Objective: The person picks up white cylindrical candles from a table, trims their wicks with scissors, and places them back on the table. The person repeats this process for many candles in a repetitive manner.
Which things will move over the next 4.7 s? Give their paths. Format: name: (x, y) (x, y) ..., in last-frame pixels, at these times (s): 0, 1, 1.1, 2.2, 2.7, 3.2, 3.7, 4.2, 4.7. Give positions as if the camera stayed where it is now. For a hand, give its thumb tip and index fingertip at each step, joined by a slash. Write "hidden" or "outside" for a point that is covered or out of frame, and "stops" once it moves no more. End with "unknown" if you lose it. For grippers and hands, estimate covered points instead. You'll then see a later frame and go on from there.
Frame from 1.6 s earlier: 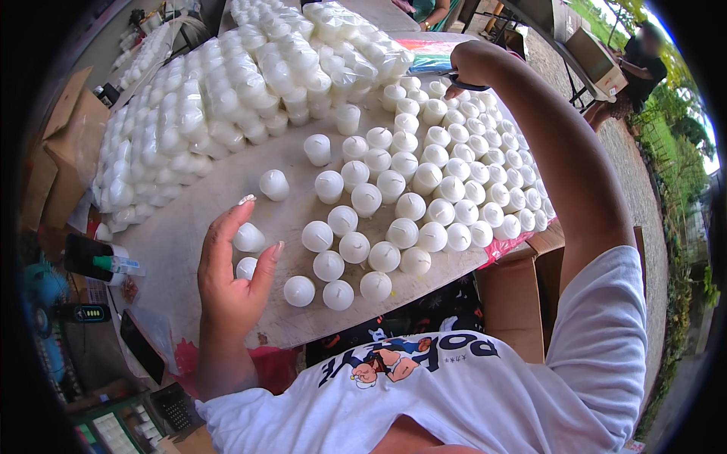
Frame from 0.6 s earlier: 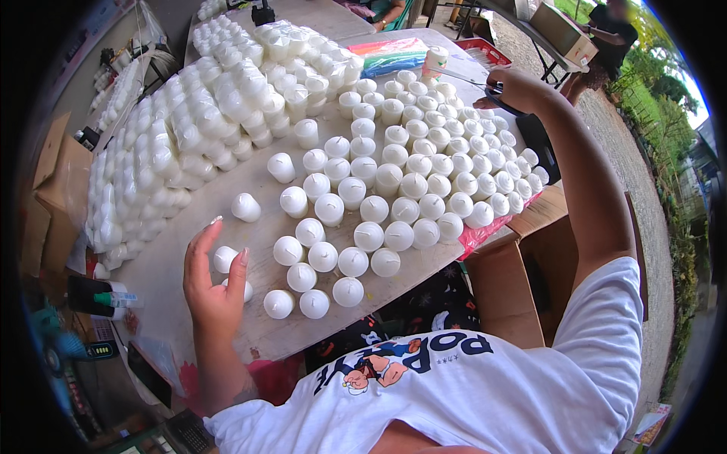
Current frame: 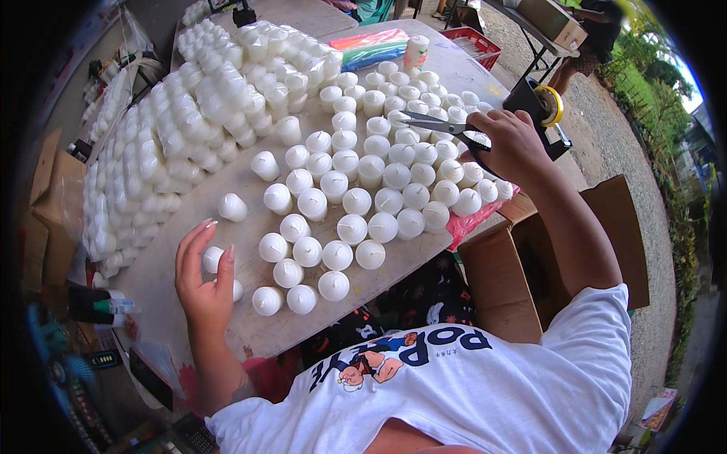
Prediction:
blue-handled metal scissors: (453, 128) (440, 105) (442, 110) (429, 113) (419, 101) (412, 103) (401, 121) (393, 119) (396, 114)
left hand: (225, 252)/(211, 228) (230, 256)/(215, 233) (230, 255)/(215, 232) (236, 258)/(223, 234) (239, 255)/(223, 231) (240, 257)/(225, 234) (243, 254)/(229, 231) stops
right hand: (469, 157)/(473, 125) (455, 134)/(460, 103) (453, 140)/(462, 109) (430, 142)/(444, 117) (427, 136)/(434, 100) (427, 135)/(431, 97) (408, 150)/(419, 123) (401, 151)/(418, 119) (411, 147)/(421, 113)

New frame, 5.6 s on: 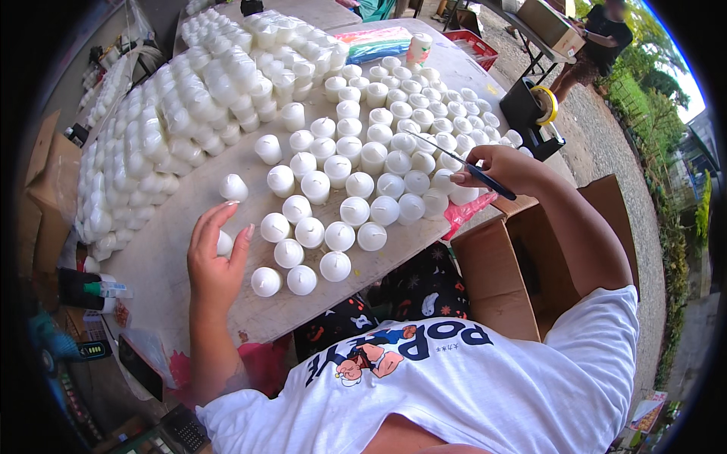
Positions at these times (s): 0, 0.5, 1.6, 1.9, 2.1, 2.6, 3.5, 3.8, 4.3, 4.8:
blue-handled metal scissors: (461, 161) (454, 152) (473, 119) (465, 124) (455, 123) (458, 122) (489, 116) (477, 128) (486, 116) (484, 118)
right hand: (454, 184)/(474, 173) (450, 174)/(467, 169) (495, 139)/(489, 111) (491, 134)/(476, 111) (485, 131)/(467, 109) (483, 132)/(473, 114) (506, 143)/(507, 114) (498, 153)/(496, 124) (508, 140)/(503, 111) (503, 139)/(501, 113)

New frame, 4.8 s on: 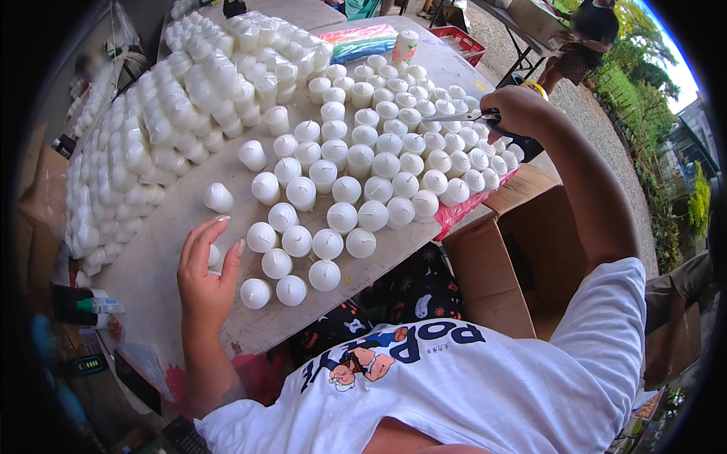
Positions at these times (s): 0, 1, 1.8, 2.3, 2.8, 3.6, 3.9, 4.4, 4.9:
blue-handled metal scissors: (473, 116) (488, 87) (470, 90) (461, 120) (455, 116) (488, 87) (526, 152) (486, 127) (508, 132)
right hand: (493, 136)/(490, 110) (489, 109)/(501, 86) (470, 113)/(480, 89) (458, 144)/(474, 122) (446, 134)/(461, 123) (489, 116)/(501, 89) (531, 174)/(537, 150) (510, 138)/(500, 124) (524, 160)/(525, 137)

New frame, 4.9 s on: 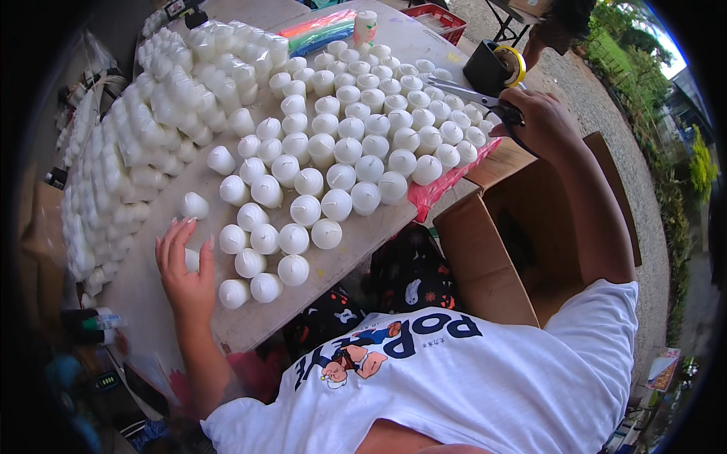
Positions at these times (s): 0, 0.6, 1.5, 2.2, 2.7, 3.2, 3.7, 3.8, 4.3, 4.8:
blue-handled metal scissors: (486, 101) (452, 114) (418, 169) (410, 150) (413, 157) (406, 149) (399, 118) (403, 116) (384, 126) (377, 125)
right hand: (507, 130)/(506, 105) (475, 138)/(472, 106) (454, 185)/(438, 153) (444, 160)/(433, 140) (443, 179)/(432, 147) (436, 174)/(430, 142) (425, 142)/(414, 108) (436, 126)/(415, 101) (420, 134)/(394, 106) (411, 121)/(387, 107)

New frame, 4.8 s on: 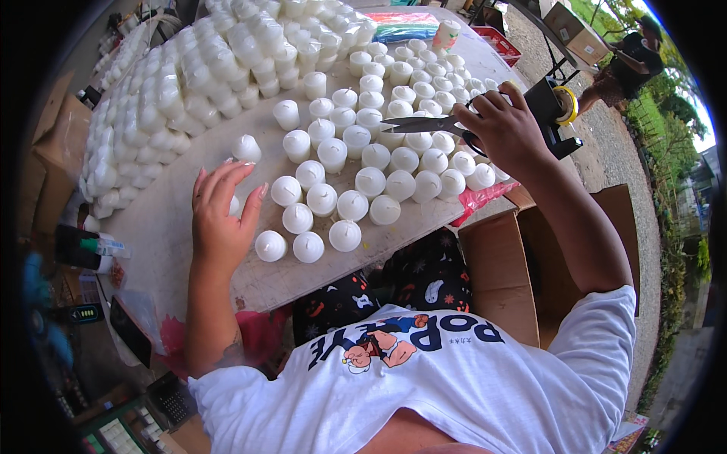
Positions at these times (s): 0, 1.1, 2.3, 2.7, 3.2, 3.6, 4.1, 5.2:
blue-handled metal scissors: (445, 124) (543, 124) (531, 130) (530, 129) (535, 129) (546, 145) (542, 140) (547, 190)
right hand: (475, 129)/(459, 110) (547, 150)/(559, 131) (548, 151)/(545, 138) (534, 155)/(544, 135) (537, 151)/(547, 134) (548, 169)/(559, 148) (545, 163)/(553, 141) (545, 193)/(540, 211)

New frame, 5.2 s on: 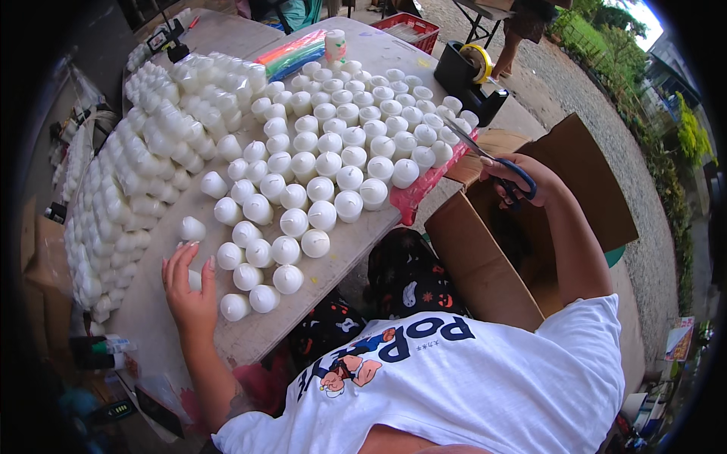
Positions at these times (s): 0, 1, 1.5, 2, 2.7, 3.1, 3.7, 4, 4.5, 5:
blue-handled metal scissors: (484, 155) (477, 136) (462, 99) (457, 167) (438, 173) (429, 168) (519, 196) (485, 189) (489, 160) (478, 150)
left hand: (206, 264)/(195, 248) (206, 264)/(195, 248) (206, 265)/(194, 249) (198, 260)/(186, 242) (199, 259)/(187, 244) (200, 261)/(188, 246) (181, 254)/(166, 238) (273, 287)/(260, 270) (328, 259)/(323, 244) (331, 257)/(326, 245)
right hand: (481, 160)/(486, 179) (460, 145)/(475, 150) (462, 124)/(476, 99) (466, 174)/(446, 191) (433, 180)/(439, 196) (421, 179)/(433, 187) (505, 216)/(518, 200) (480, 215)/(494, 192) (500, 171)/(485, 168) (488, 159)/(483, 161)

